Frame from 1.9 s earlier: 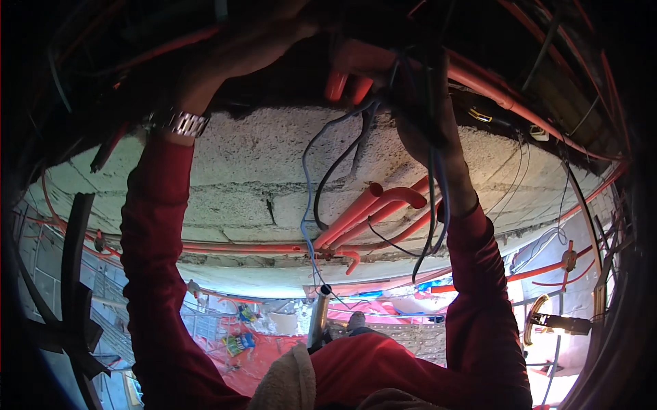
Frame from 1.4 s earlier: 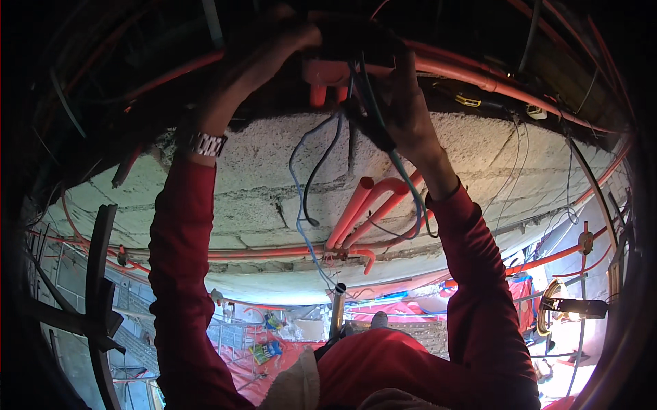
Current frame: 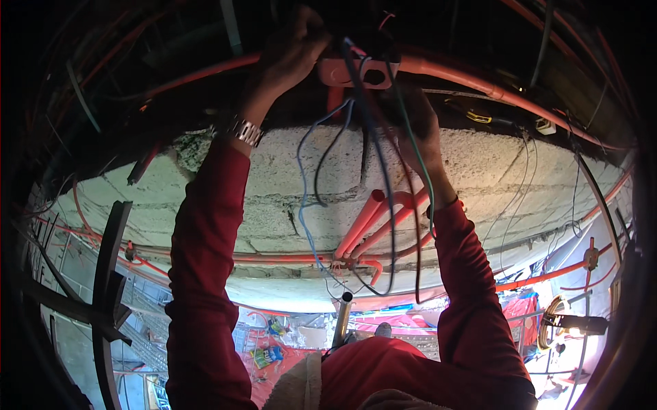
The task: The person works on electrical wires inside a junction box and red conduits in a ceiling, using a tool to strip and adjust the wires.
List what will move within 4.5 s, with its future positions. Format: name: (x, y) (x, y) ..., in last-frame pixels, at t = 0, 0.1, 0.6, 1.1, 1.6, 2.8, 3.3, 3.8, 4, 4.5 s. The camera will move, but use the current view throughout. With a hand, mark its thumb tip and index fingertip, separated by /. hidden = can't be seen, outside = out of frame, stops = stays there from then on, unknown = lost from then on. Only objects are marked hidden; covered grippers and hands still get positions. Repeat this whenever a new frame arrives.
taped blue and black wire bundle: (313, 164) (313, 164) (313, 164) (313, 164) (313, 164) (301, 178) (420, 217) (391, 211) (390, 204) (342, 203)
red, blue and green wire bunch: (400, 174) (400, 174) (377, 194) outside (448, 8) (498, 59) stops
right hand: (387, 105)/(390, 90) (390, 104)/(389, 93) (366, 162)/(330, 138) outside outside (363, 163)/(356, 128) (438, 103)/(415, 99) (386, 171)/(378, 141) (401, 164)/(395, 147) (432, 188)/(421, 173)

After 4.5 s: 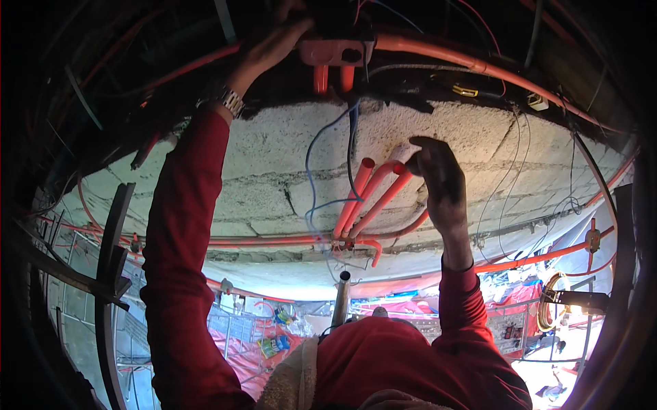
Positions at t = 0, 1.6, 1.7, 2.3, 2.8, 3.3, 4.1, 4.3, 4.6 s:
left hand: (306, 25)/(306, 12) (325, 15)/(317, 8) (327, 16)/(318, 8) (322, 16)/(316, 14) (311, 20)/(309, 22) (322, 14)/(305, 13) (300, 17)/(301, 12) (296, 15)/(299, 9) (293, 15)/(295, 11)
right hand: (424, 154)/(414, 142) (566, 353)/(534, 345) (572, 345)/(541, 337) (403, 132)/(409, 100) (429, 79)/(433, 47) (436, 72)/(440, 41) (466, 184)/(464, 174) (443, 236)/(440, 233) (419, 294)/(416, 294)

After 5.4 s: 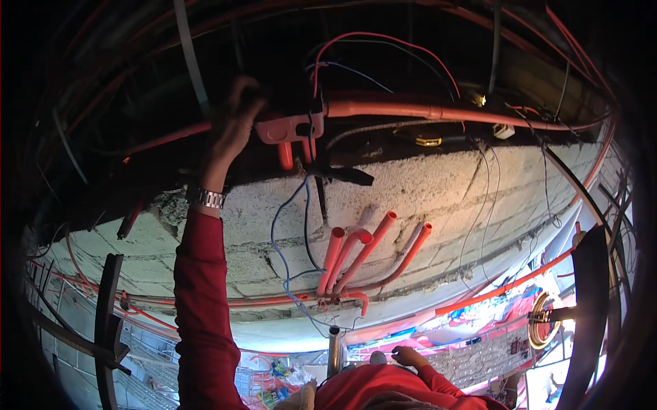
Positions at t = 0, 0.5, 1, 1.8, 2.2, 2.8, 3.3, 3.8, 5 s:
left hand: (258, 96)/(252, 91) (264, 101)/(261, 98) (267, 96)/(266, 89) (250, 91)/(253, 79) (254, 88)/(255, 73) (251, 88)/(255, 76) (256, 91)/(259, 81) (262, 81)/(262, 85) (277, 96)/(265, 108)
right hand: (389, 357)/(391, 352) (386, 353)/(387, 348) (384, 354)/(384, 349) (477, 145)/(457, 141) (455, 94)/(447, 91) (485, 107)/(471, 101) (467, 89)/(460, 91) (458, 91)/(453, 85) (460, 93)/(454, 87)

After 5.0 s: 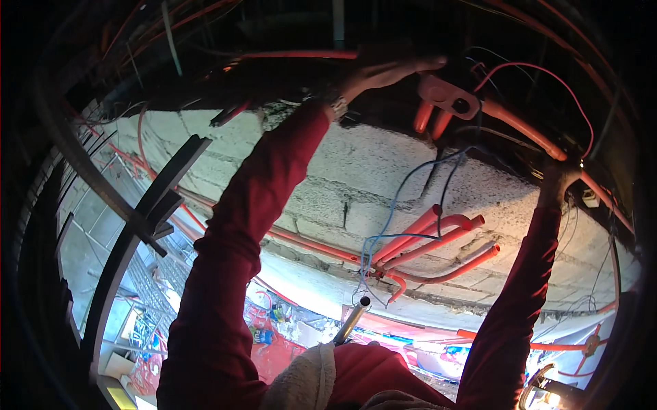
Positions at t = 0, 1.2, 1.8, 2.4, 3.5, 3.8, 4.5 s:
left hand: (441, 65)/(421, 70) (333, 23)/(321, 27) (338, 40)/(323, 41) (316, 47)/(323, 42) (468, 134)/(471, 104) (436, 314)/(460, 317) (386, 346)/(393, 340)

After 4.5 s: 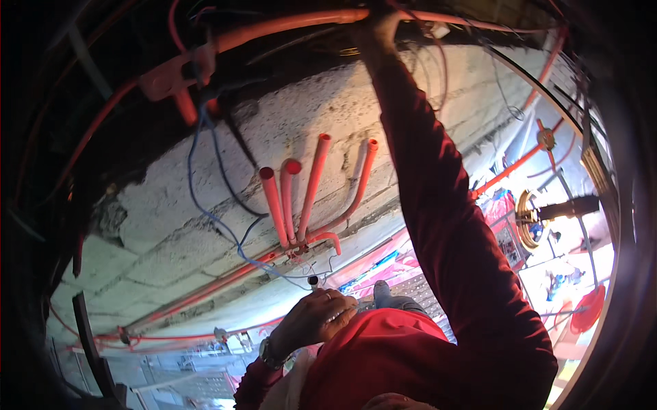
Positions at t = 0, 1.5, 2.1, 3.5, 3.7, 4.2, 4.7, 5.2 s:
red-handled pliers: (76, 264) (76, 264) (76, 264) (76, 264) (76, 264) (74, 267) (82, 237) (249, 325)
left hand: (347, 316)/(347, 308) (323, 314)/(326, 312) (325, 315)/(328, 314) (111, 207)/(103, 197) (112, 198)/(104, 185) (79, 232)/(70, 224) (96, 256)/(86, 254) (261, 344)/(251, 331)
right hand: (361, 1)/outside (371, 7)/(349, 8) (327, 245)/(319, 243) (353, 271)/(352, 268) (359, 272)/(357, 270) (359, 274)/(358, 273) (356, 278)/(354, 275) (317, 325)/(295, 298)

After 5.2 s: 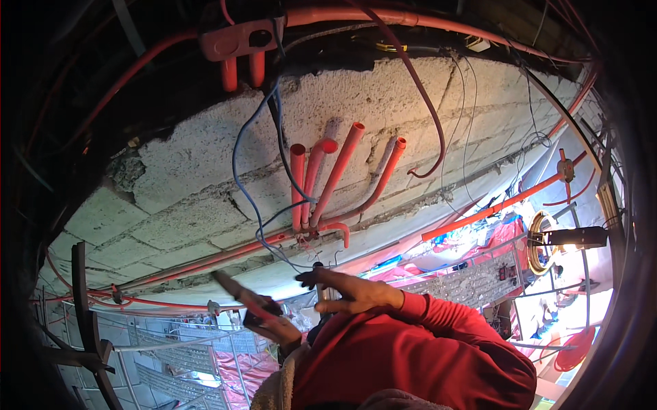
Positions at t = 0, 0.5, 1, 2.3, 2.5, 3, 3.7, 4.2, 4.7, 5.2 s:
red-handled pliers: (249, 298) (339, 261) (373, 258) (358, 239) (360, 243) (357, 267) (373, 257) (370, 250) (378, 250) (412, 279)
taped blue and black wire bundle: (257, 164) (257, 164) (257, 164) (257, 164) (257, 164) (256, 227) (222, 227) (224, 224) (216, 217) (186, 190)
left hand: (258, 320)/(249, 305) (299, 294)/(300, 293) (273, 268)/(268, 262) (244, 247)/(232, 225) (267, 258)/(264, 250) (291, 262)/(293, 263) (245, 257)/(249, 243) (236, 248)/(239, 232) (243, 233)/(240, 222) (264, 268)/(259, 261)
right hand: (320, 310)/(303, 280) (322, 281)/(317, 272) (370, 275)/(379, 270) (358, 266)/(353, 240) (359, 267)/(356, 246) (367, 289)/(359, 272) (376, 279)/(374, 265) (375, 273)/(371, 260) (380, 272)/(379, 259) (408, 291)/(411, 288)

